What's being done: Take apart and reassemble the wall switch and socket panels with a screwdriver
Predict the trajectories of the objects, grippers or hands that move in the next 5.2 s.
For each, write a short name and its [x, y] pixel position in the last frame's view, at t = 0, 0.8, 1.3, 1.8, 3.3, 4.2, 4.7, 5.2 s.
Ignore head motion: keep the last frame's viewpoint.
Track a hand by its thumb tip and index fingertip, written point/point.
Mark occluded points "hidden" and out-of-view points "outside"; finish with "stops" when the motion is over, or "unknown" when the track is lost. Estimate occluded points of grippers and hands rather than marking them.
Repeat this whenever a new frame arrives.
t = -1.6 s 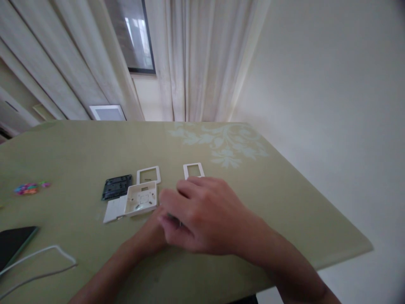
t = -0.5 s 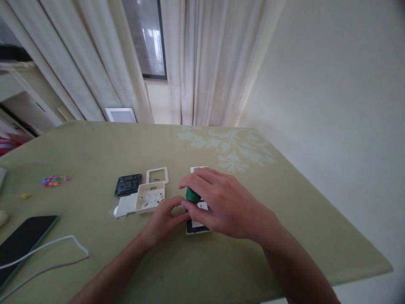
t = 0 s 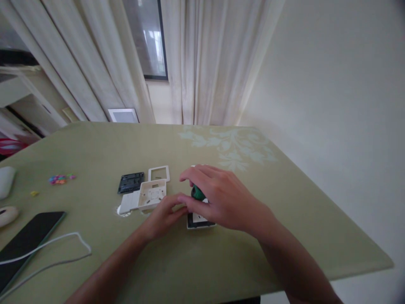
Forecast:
green-handled screwdriver: [197, 193] [192, 186] [192, 186] [190, 184] [202, 180] [253, 160] [226, 169] [216, 183]
black socket panel with white face: [201, 215] [201, 215] [201, 215] [200, 213] [200, 212] [197, 204] [185, 190] [195, 193]
left hand: [192, 206]/[194, 209] [195, 204]/[190, 205] [195, 204]/[189, 206] [192, 203]/[189, 203] [199, 230]/[199, 202] [199, 219]/[195, 190] [176, 183]/[187, 184] [189, 181]/[193, 185]
right hand: [181, 198]/[181, 183] [181, 191]/[178, 176] [181, 192]/[178, 175] [180, 192]/[179, 176] [187, 184]/[184, 167] [268, 136]/[269, 140] [226, 170]/[234, 174] [210, 177]/[205, 178]

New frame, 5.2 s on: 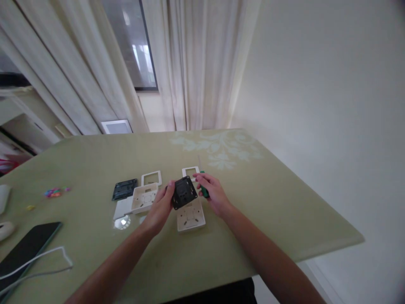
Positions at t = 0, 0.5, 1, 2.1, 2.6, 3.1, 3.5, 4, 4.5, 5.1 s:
green-handled screwdriver: [202, 182] [207, 174] [209, 175] [203, 176] [204, 175] [222, 175] [221, 172] [219, 172] [225, 172] [228, 172]
black socket panel with white face: [184, 192] [188, 186] [187, 192] [182, 195] [185, 190] [212, 167] [206, 170] [203, 170] [209, 167] [208, 168]
left hand: [176, 181]/[183, 185] [177, 174]/[192, 172] [174, 184]/[188, 175] [176, 188]/[182, 173] [178, 185]/[183, 175] [196, 196]/[188, 197] [202, 213]/[203, 207] [197, 209]/[200, 209] [193, 166]/[187, 175] [196, 160]/[194, 169]
right hand: [196, 176]/[193, 178] [198, 176]/[196, 177] [196, 177]/[199, 177] [190, 186]/[194, 179] [194, 181]/[198, 178] [215, 168]/[219, 168] [212, 168]/[217, 169] [212, 166]/[213, 169] [216, 166]/[220, 168] [219, 166]/[222, 168]

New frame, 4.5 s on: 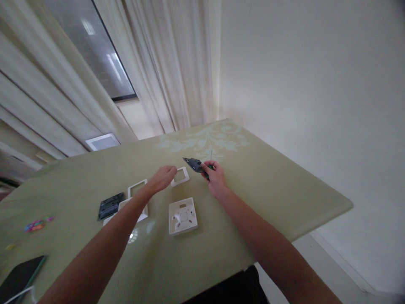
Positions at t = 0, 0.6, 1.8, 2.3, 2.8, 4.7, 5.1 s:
green-handled screwdriver: [211, 166] [214, 166] [219, 157] [223, 153] [221, 155] [219, 173] [219, 175]
white plastic mounting box: [132, 211] [132, 211] [132, 211] [132, 211] [132, 211] [173, 222] [172, 231]
left hand: [178, 167]/[173, 178] [181, 160]/[182, 170] [182, 203]/[183, 189] [184, 208]/[191, 201] [196, 221]/[203, 213] [187, 222]/[182, 200] [180, 185]/[180, 176]
right hand: [200, 163]/[206, 164] [204, 162]/[208, 163] [213, 159]/[215, 147] [217, 153]/[219, 150] [221, 157]/[227, 153] [213, 156]/[213, 155] [201, 160]/[203, 158]

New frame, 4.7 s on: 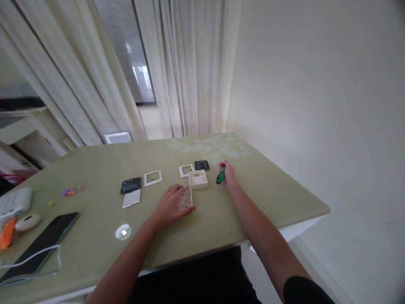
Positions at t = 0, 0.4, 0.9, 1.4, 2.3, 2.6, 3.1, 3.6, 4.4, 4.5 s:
green-handled screwdriver: [221, 174] [221, 176] [206, 181] [216, 179] [213, 187] [207, 193] [206, 197] [205, 197] [206, 194] [206, 193]
black socket panel with white face: [202, 165] [202, 165] [188, 167] [182, 168] stops
white plastic mounting box: [198, 179] [198, 179] [184, 181] [173, 179] stops
black switch panel: [131, 185] [131, 185] [131, 185] [131, 185] [177, 185] [179, 188] [183, 181] [184, 188] [184, 195] [183, 197]
white square cover frame: [187, 170] [187, 170] [175, 169] [167, 171] stops
left hand: [192, 205]/[189, 189] [189, 177]/[189, 171] [182, 175]/[182, 171] [148, 175]/[143, 171] [181, 177]/[181, 174] [180, 179]/[182, 173] [183, 184]/[181, 175] [187, 200]/[184, 173] [187, 206]/[185, 185] [187, 209]/[186, 187]
right hand: [218, 159]/[218, 159] [208, 160]/[209, 160] [184, 167]/[187, 165] [201, 163]/[202, 163] [200, 168]/[200, 170] [190, 178]/[191, 180] [190, 180]/[187, 185] [189, 184]/[187, 181] [191, 179]/[189, 180] [192, 177]/[190, 179]

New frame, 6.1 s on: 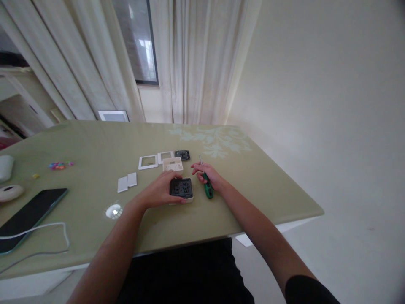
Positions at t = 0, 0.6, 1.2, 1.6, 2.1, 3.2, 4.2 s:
green-handled screwdriver: [207, 184] [208, 181] [218, 163] [214, 173] [208, 162] [211, 163] [215, 182]
white plastic mounting box: [181, 196] [193, 199] stops
black switch panel: [181, 188] [192, 193] [193, 194] stops
left hand: [185, 202]/[183, 181] [197, 205]/[194, 186] [149, 158]/[150, 160] [146, 163]/[147, 161] [148, 164]/[153, 165] [174, 174]/[176, 175] [185, 195]/[186, 188]
right hand: [193, 165]/[192, 167] [198, 160]/[198, 162] [209, 149]/[207, 158] [210, 151]/[208, 158] [200, 158]/[201, 163] [201, 159]/[204, 165] [202, 191]/[200, 184]

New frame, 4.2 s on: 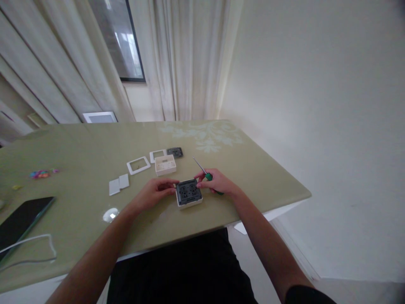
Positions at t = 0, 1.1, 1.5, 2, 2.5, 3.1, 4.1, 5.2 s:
left hand: [179, 191]/[181, 184] [176, 193]/[176, 185] [180, 191]/[179, 192] stops

